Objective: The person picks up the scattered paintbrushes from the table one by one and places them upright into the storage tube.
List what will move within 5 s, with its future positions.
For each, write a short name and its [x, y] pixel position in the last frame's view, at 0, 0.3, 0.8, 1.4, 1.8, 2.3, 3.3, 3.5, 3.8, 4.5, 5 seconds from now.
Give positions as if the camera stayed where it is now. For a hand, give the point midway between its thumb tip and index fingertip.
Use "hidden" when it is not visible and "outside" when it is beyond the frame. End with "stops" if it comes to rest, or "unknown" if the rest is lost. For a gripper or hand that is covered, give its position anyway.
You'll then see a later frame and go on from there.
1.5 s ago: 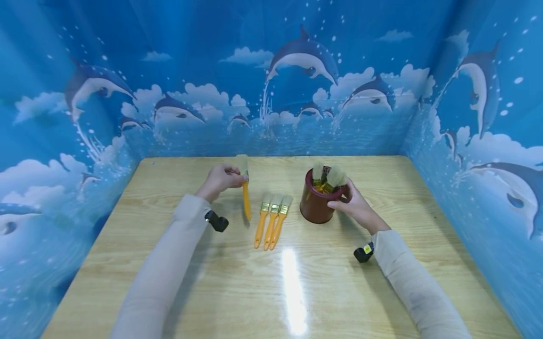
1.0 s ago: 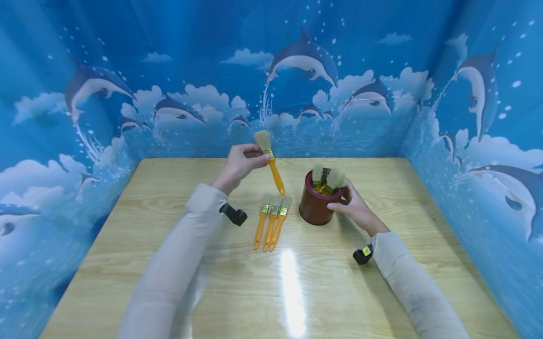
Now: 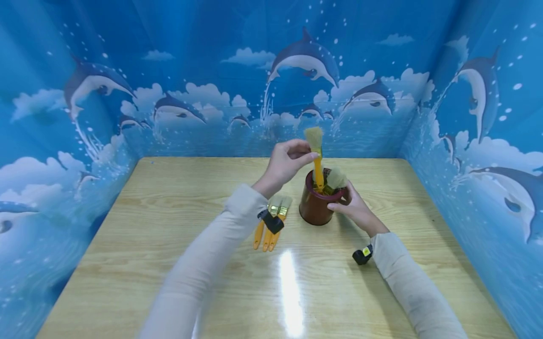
orange-handled paintbrush: [317, 161] [327, 170] [332, 183] hidden hidden hidden hidden hidden hidden hidden hidden
orange-handled paintbrush: [260, 231] [260, 231] [260, 231] [260, 231] [260, 231] [260, 231] [265, 222] [264, 222] [262, 220] [256, 205] [263, 184]
left hand: [315, 151] [326, 161] [333, 178] [305, 172] [282, 177] [264, 193] [267, 211] [266, 211] [266, 211] [255, 193] [260, 171]

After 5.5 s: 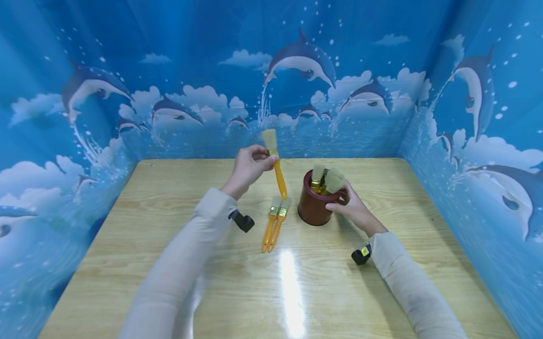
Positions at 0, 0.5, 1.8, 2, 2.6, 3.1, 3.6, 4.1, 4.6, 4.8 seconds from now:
orange-handled paintbrush: [277, 165] [293, 157] [317, 182] hidden hidden hidden hidden hidden hidden hidden
left hand: [274, 156] [291, 149] [317, 171] [307, 169] [280, 188] [273, 201] [273, 208] [273, 210] stops

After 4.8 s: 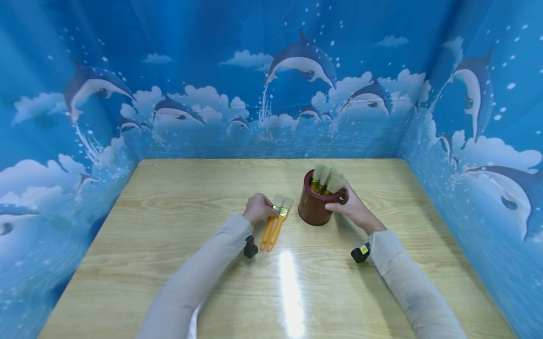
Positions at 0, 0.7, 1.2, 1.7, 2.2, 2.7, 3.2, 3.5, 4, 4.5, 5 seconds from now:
orange-handled paintbrush: [271, 222] [263, 218] [268, 186] [289, 157] [308, 160] [320, 176] hidden hidden hidden hidden hidden
left hand: [275, 212] [267, 208] [267, 174] [285, 148] [304, 151] [317, 168] [310, 173] [293, 180] [281, 193] [282, 208] [286, 215]

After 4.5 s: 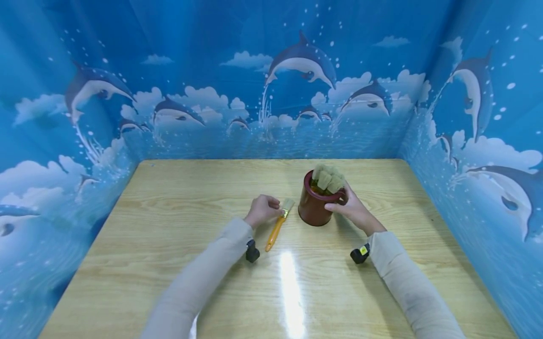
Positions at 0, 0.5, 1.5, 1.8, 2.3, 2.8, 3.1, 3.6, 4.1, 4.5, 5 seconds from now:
orange-handled paintbrush: [279, 224] [280, 225] [273, 223] [270, 216] [269, 200] [283, 178] [298, 165] [312, 160] [318, 178] hidden hidden
left hand: [282, 209] [286, 215] [276, 212] [272, 206] [271, 187] [282, 165] [296, 155] [309, 153] [317, 170] [314, 172] [291, 180]

